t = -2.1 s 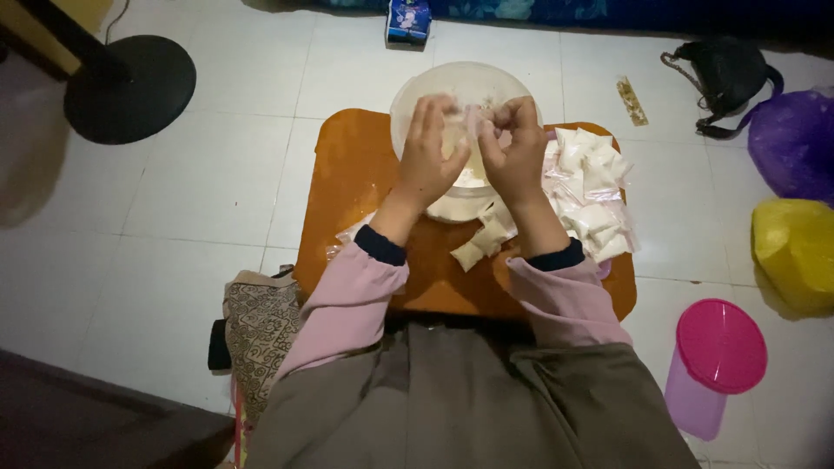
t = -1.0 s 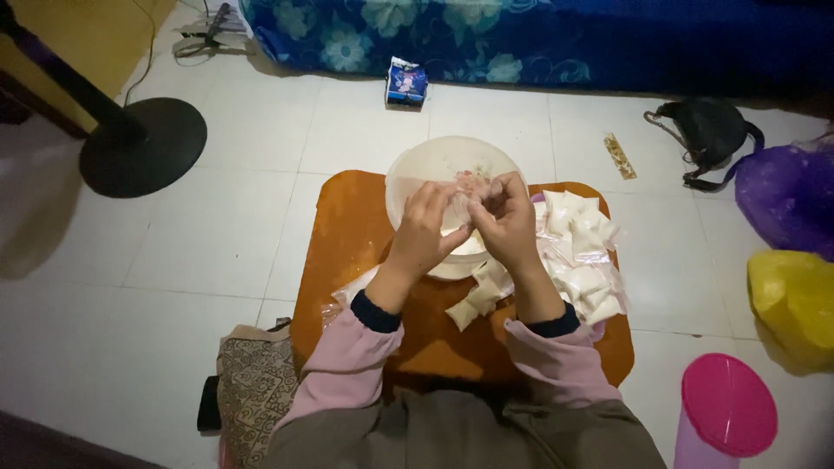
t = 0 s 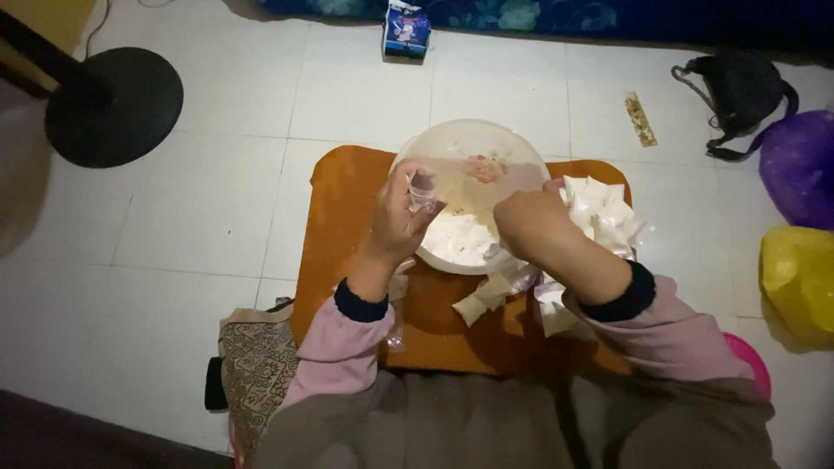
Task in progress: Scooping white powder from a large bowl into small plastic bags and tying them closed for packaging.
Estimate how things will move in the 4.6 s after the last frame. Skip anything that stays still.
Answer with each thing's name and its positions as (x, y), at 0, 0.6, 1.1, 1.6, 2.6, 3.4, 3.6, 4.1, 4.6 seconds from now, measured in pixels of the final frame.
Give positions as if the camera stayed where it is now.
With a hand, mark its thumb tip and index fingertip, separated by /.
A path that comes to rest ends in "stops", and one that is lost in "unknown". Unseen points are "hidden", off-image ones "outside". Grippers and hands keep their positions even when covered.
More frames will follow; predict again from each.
small clear plastic bag: (421, 190) (411, 190) (411, 193) (410, 191) (436, 191) (441, 197) (441, 190) (415, 196) (407, 191)
long metal spoon: hidden (491, 245) (466, 208) (440, 173) (517, 141) (483, 188) (490, 189) (479, 174) (437, 176)
left hand: (445, 200)/(428, 176) (437, 197)/(420, 176) (436, 199)/(418, 176) (439, 201)/(419, 177) (454, 202)/(433, 184) (462, 202)/(440, 186) (462, 201)/(439, 180) (435, 213)/(424, 182) (428, 208)/(418, 177)
right hand: (514, 239)/(518, 233) (500, 219)/(497, 221) (482, 189)/(477, 181) (449, 166)/(447, 157) (551, 109)/(563, 95) (497, 197)/(501, 196) (533, 235)/(525, 223) (492, 151)/(497, 142) (445, 170)/(443, 163)

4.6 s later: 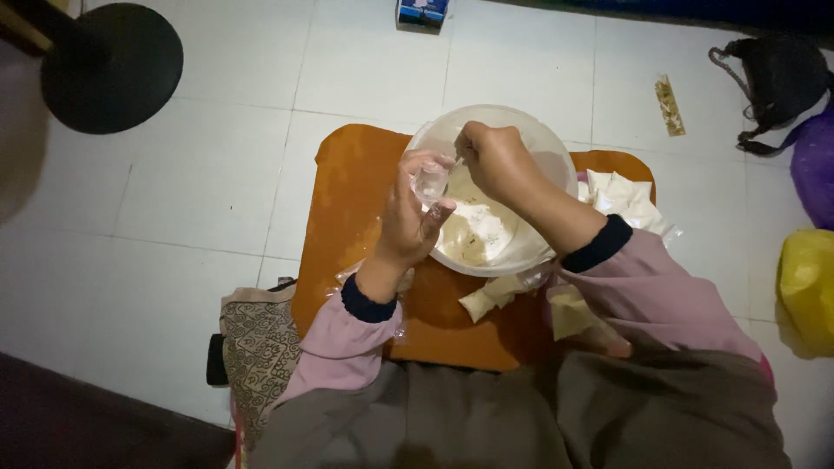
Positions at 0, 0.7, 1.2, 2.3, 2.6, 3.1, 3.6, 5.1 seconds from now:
small clear plastic bag: (429, 186) (446, 185) (469, 191) (459, 187) (451, 188) (449, 186) (453, 184) (449, 189)
long metal spoon: (456, 163) (546, 143) (583, 146) (589, 164) (536, 166) (497, 185) (516, 154) (569, 172)
left hand: (451, 208)/(440, 169) (474, 199)/(449, 170) (490, 209)/(459, 182) (482, 201)/(460, 174) (472, 206)/(457, 176) (470, 202)/(450, 173) (474, 196)/(450, 170) (473, 203)/(461, 167)
right hand: (465, 157)/(463, 149) (600, 117)/(600, 107) (660, 121)/(666, 116) (682, 186)/(686, 212) (571, 149)/(559, 149) (509, 160)/(503, 160) (563, 129)/(549, 122) (608, 170)/(603, 162)

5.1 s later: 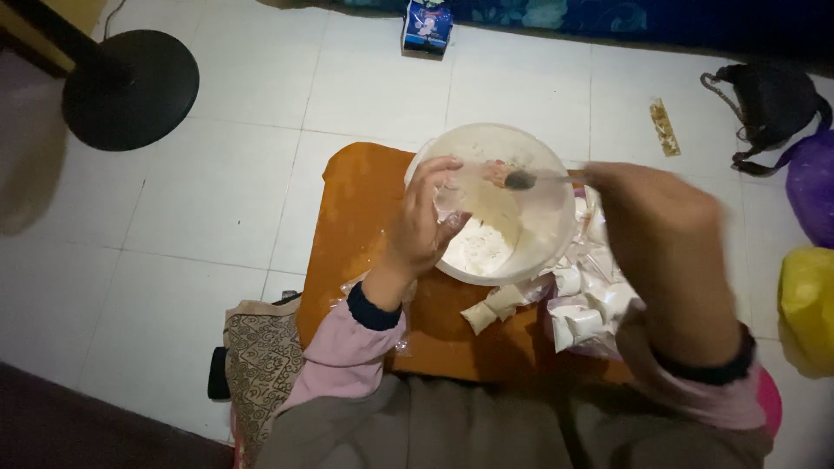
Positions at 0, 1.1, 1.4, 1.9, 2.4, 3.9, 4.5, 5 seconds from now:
small clear plastic bag: (448, 197) (445, 192) (452, 196) (457, 196) (458, 196) (467, 200) (464, 194) (427, 195)
long metal spoon: (560, 180) (524, 198) (550, 184) (576, 170) (513, 226) (579, 163) (532, 202) (541, 178)
left hand: (471, 210)/(460, 177) (465, 207)/(445, 179) (474, 208)/(453, 185) (479, 212)/(455, 185) (482, 212)/(457, 188) (488, 215)/(456, 194) (484, 206)/(457, 186) (445, 202)/(441, 175)
right hand: (596, 177)/(591, 170) (549, 190)/(541, 175) (606, 163)/(607, 152) (640, 166)/(648, 156) (527, 197)/(512, 206) (660, 146)/(655, 131) (568, 220)/(569, 227) (580, 176)/(580, 164)

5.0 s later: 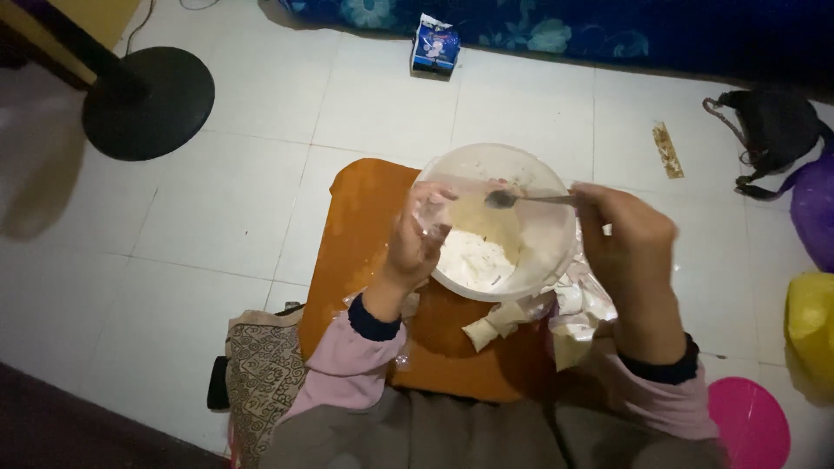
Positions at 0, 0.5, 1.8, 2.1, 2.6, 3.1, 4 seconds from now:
small clear plastic bag: (433, 214) (441, 214) (450, 217) (459, 216) (467, 218) (466, 221) (447, 218)
long metal spoon: (543, 199) (495, 250) (545, 201) (575, 194) (585, 189) (543, 207) (552, 221)
left hand: (449, 221)/(446, 195) (460, 227)/(448, 205) (473, 228)/(451, 205) (479, 229)/(458, 200) (485, 234)/(458, 210) (487, 235)/(459, 208) (464, 224)/(458, 201)
right hand: (582, 199)/(581, 187) (505, 237)/(501, 236) (602, 188)/(599, 176) (640, 190)/(640, 182) (658, 182)/(663, 169) (598, 198)/(605, 193) (600, 206)/(591, 211)

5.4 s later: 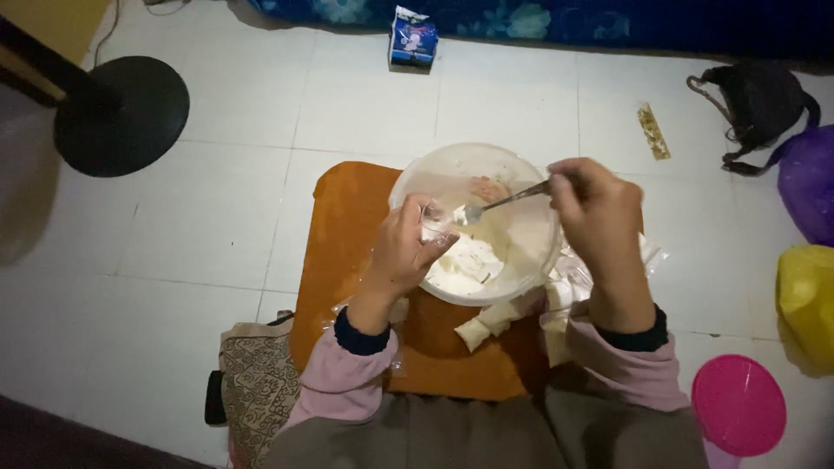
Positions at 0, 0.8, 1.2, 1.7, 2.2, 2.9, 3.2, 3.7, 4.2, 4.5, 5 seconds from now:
long metal spoon: (515, 197) (538, 194) (492, 234) (498, 236) (493, 241) (543, 216) (542, 210) (487, 212) (462, 249) (482, 224) (548, 189)
right hand: (561, 179)/(552, 170) (609, 170)/(607, 156) (528, 253)/(528, 246) (540, 257)/(540, 256) (535, 289)/(531, 274) (628, 208)/(633, 211) (605, 194)/(610, 184) (507, 204)/(502, 197) (474, 243)/(473, 238) (497, 224)/(494, 214) (612, 176)/(604, 163)

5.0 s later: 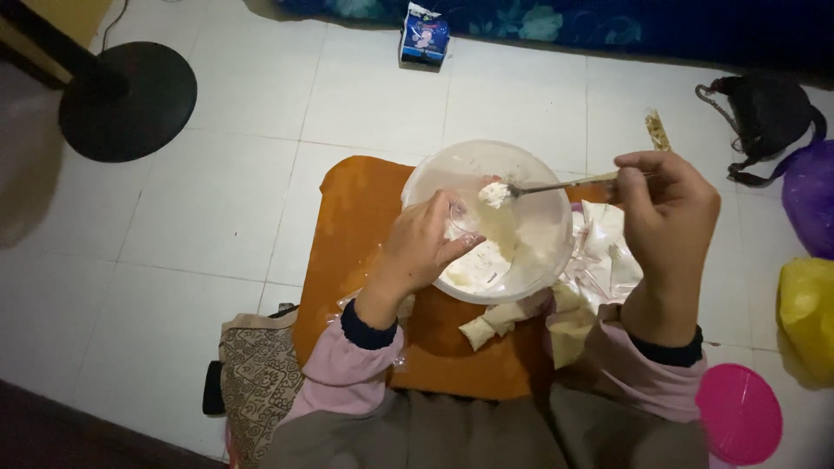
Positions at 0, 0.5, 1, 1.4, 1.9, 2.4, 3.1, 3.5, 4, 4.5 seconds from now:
small clear plastic bag: (459, 221) (462, 223) (457, 219) (438, 214) (438, 214) (438, 217) (450, 214) (454, 213) (448, 213) (441, 213)
long metal spoon: (563, 185) (551, 199) (509, 235) (573, 197) (502, 212) (475, 240) (565, 179) (537, 202) (524, 225) (522, 204)
left hand: (481, 236)/(454, 210) (481, 236)/(456, 207) (473, 227)/(460, 200) (447, 221)/(451, 199) (455, 223)/(445, 202) (460, 229)/(440, 202) (470, 228)/(452, 189) (474, 233)/(449, 182) (466, 224)/(446, 179) (456, 221)/(435, 180)
right hand: (629, 174)/(621, 161) (628, 185)/(620, 165) (541, 276)/(537, 262) (643, 202)/(649, 211) (528, 205)/(513, 198) (490, 227)/(487, 224) (640, 165)/(637, 151) (605, 201)/(597, 190) (571, 255)/(576, 262) (565, 189)/(553, 194)

